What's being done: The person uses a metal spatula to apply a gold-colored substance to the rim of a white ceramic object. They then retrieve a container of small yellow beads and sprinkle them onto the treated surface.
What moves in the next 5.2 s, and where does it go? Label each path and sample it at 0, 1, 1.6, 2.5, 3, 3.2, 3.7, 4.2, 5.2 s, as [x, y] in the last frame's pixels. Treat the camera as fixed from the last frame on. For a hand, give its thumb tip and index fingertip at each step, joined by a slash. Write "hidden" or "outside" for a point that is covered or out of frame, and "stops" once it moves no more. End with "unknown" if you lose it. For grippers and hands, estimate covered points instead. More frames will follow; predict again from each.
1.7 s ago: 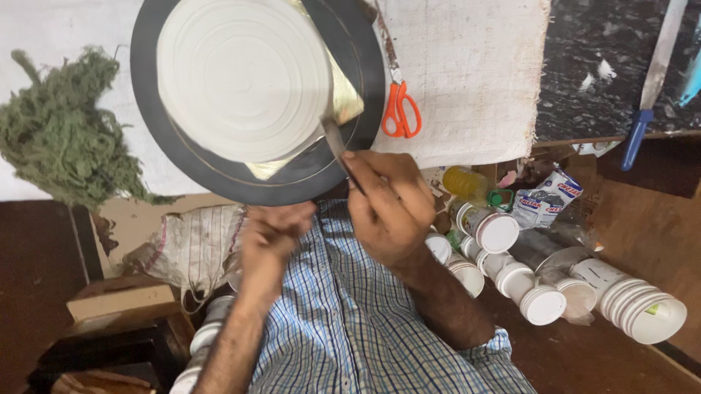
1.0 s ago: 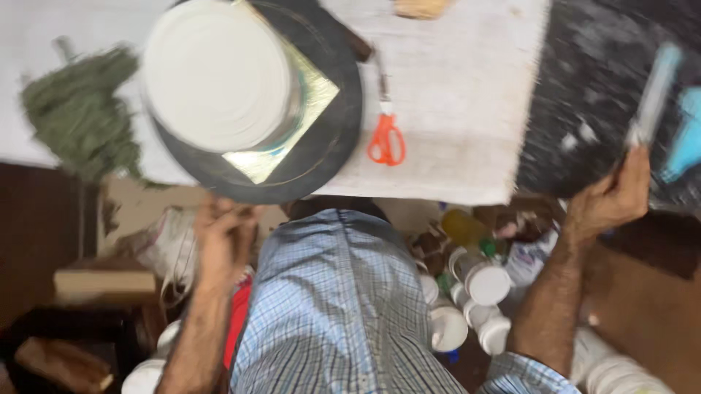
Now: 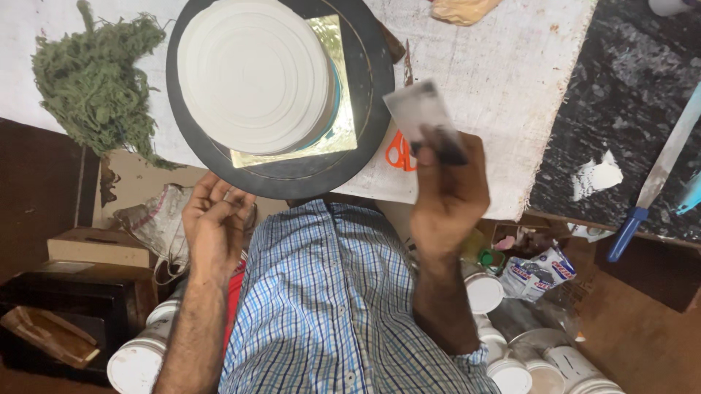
black round cake turntable: [312, 170] [345, 160] [312, 173] [350, 142] [354, 134] [354, 140] [328, 124] [353, 137] [288, 176]
white frosted cake on gold board: [256, 77] [236, 98] [223, 91] [214, 93] [220, 92] [225, 93] [235, 117] [251, 84] [205, 86]
flat rectangular icing scraper: [423, 118] [359, 127] [341, 136] [331, 153] [337, 158] [343, 162] [329, 212] [553, 198] [328, 118]
left hand: [233, 204]/[225, 168] [224, 213]/[210, 174] [226, 221]/[209, 171] [288, 261]/[294, 203] [297, 261]/[293, 201] [259, 230]/[242, 179] [241, 243]/[231, 207] [290, 233]/[288, 192] [253, 239]/[248, 189]
right hand: [424, 150]/[433, 132] [373, 158]/[375, 136] [358, 164]/[359, 136] [351, 183]/[349, 153] [354, 190]/[355, 162] [355, 189]/[358, 159] [362, 246]/[365, 233] [547, 217]/[550, 208] [339, 149]/[337, 126]

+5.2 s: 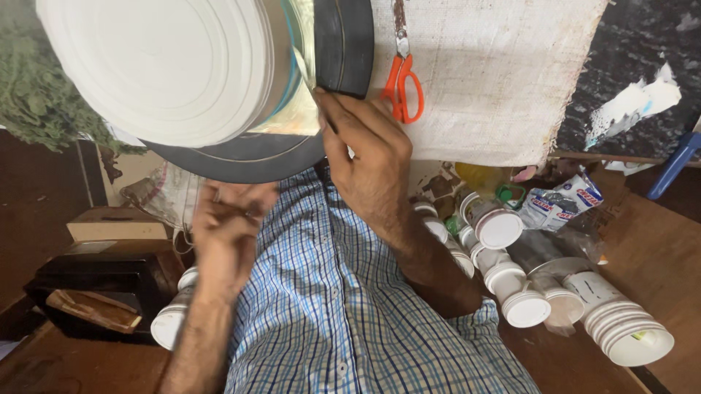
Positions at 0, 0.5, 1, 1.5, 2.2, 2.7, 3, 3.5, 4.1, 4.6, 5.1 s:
black round cake turntable: [279, 153] [279, 142] [324, 84] [266, 144] [306, 82] [350, 46] [299, 126] [266, 116] [188, 123] [230, 116] [281, 82]
white frosted cake on gold board: [166, 57] [157, 50] [155, 53] [154, 43] [193, 94] [226, 33] [185, 37] [173, 22] [183, 12] [151, 4] [155, 30]
flat rectangular icing scraper: [311, 83] [303, 91] [302, 99] [303, 97] [504, 128] outside [636, 79] [276, 34] [265, 29] [264, 60] [680, 40]
left hand: [249, 226]/[237, 172] [227, 204]/[201, 149] [205, 193]/[168, 138] [232, 201]/[205, 147] [215, 205]/[203, 178] [251, 170]/[245, 153] [225, 175]/[226, 167] [62, 86]/[83, 74] [191, 172]/[184, 140] [141, 158]/[109, 106] [118, 125]/[117, 108]
right hand: [330, 121]/[323, 92] [328, 125]/[316, 97] [330, 131]/[316, 102] [334, 133]/[316, 104] [500, 162]/[506, 152] [681, 87]/[685, 84] [655, 89]/[659, 79] [291, 27]/[292, 13] [279, 25]/[275, 9] [281, 59]/[283, 47] [666, 60]/[657, 53]

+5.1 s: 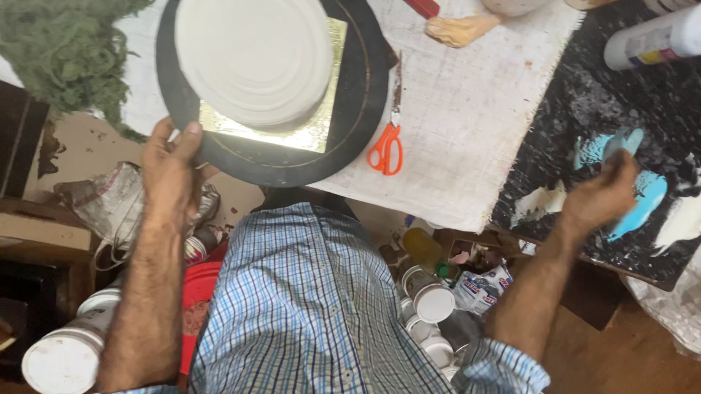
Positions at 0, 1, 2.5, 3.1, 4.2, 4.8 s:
black round cake turntable: [345, 120] [342, 119] [303, 172] [278, 181] [269, 178] [297, 174]
white frosted cake on gold board: [255, 57] [234, 72] [224, 80] [204, 81] [202, 72] [211, 67]
flat rectangular icing scraper: [621, 151] [485, 124] [377, 122] [362, 131] [365, 137] [374, 143]
left hand: [198, 125]/[191, 111] [257, 199]/[243, 176] [194, 207]/[176, 154] [208, 221]/[191, 171] [240, 235]/[232, 179] [227, 219]/[217, 166]
right hand: [613, 161]/[606, 156] [481, 147]/[486, 134] [370, 162]/[377, 174] [351, 172]/[360, 168] [353, 174]/[365, 159] [359, 179]/[372, 162]

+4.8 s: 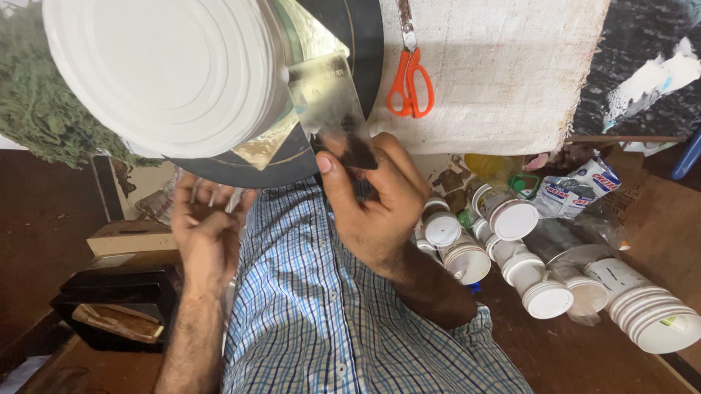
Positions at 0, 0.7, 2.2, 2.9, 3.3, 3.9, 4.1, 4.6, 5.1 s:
black round cake turntable: [294, 153] [283, 152] [332, 116] [316, 103] [294, 116] [285, 153] [284, 154] [285, 156] [278, 169]
white frosted cake on gold board: [166, 63] [171, 62] [191, 54] [165, 67] [148, 71] [164, 88] [149, 89] [142, 89] [142, 93]
flat rectangular icing scraper: [331, 109] [339, 116] [582, 112] [657, 44] [554, 73] [348, 92] [332, 101] [321, 120] [322, 124]
left hand: [231, 215]/[209, 164] [246, 224]/[235, 166] [183, 173]/[164, 138] [149, 128]/[157, 121] [200, 179]/[189, 157] [172, 190]/[158, 156] [177, 192]/[160, 158] [200, 210]/[179, 164] [211, 214]/[187, 171]
right hand: [324, 157]/[332, 134] [330, 160]/[339, 139] [592, 133]/[591, 129] [642, 77]/[646, 58] [543, 109]/[563, 99] [350, 142]/[364, 139] [341, 148]/[357, 137] [328, 161]/[342, 144] [326, 162]/[342, 148]

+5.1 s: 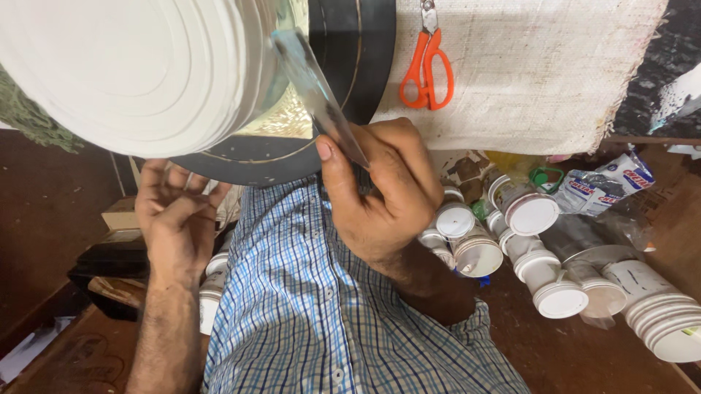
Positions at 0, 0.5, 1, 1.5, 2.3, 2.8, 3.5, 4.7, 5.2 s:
black round cake turntable: [279, 151] [288, 142] [345, 91] [338, 91] [331, 95] [340, 105] [351, 96] [342, 100] [335, 105]
white frosted cake on gold board: [129, 63] [133, 59] [142, 61] [140, 59] [144, 48] [146, 42] [149, 35] [158, 40] [155, 37]
flat rectangular icing scraper: [318, 96] [322, 104] [309, 97] [306, 109] [304, 114] [302, 115] [304, 114] [318, 113] [315, 117]
left hand: [207, 198]/[180, 151] [200, 197]/[164, 132] [200, 197]/[163, 134] [203, 197]/[176, 144] [210, 200]/[190, 146] [201, 190]/[177, 134] [222, 199]/[211, 141] [200, 186]/[184, 120] [199, 185]/[184, 126]

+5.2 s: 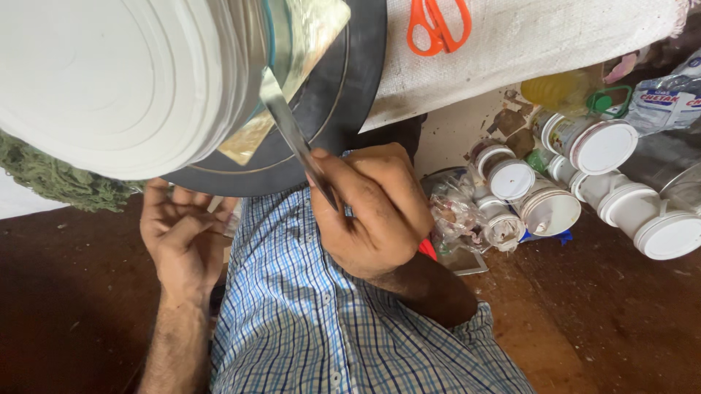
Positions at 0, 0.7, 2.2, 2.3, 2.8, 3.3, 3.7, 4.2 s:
black round cake turntable: [329, 98] [331, 100] [347, 114] [337, 108] [330, 92] [319, 98] [327, 94] [323, 93]
white frosted cake on gold board: [126, 77] [126, 72] [120, 70] [121, 69] [122, 68] [116, 68] [119, 60] [122, 54]
flat rectangular icing scraper: [294, 134] [300, 130] [309, 135] [309, 135] [308, 130] stops
left hand: [209, 214]/[179, 160] [215, 215]/[191, 162] [190, 203]/[175, 164] [195, 206]/[179, 166] [202, 209]/[186, 162] [205, 213]/[185, 155] [203, 209]/[183, 152] [216, 215]/[198, 153]
right hand: [315, 165]/[324, 151] [318, 160]/[329, 147] [328, 169]/[341, 151] [327, 169]/[340, 151] [325, 162]/[336, 145] [324, 160]/[337, 145] [323, 162]/[333, 147] [321, 162]/[332, 150]

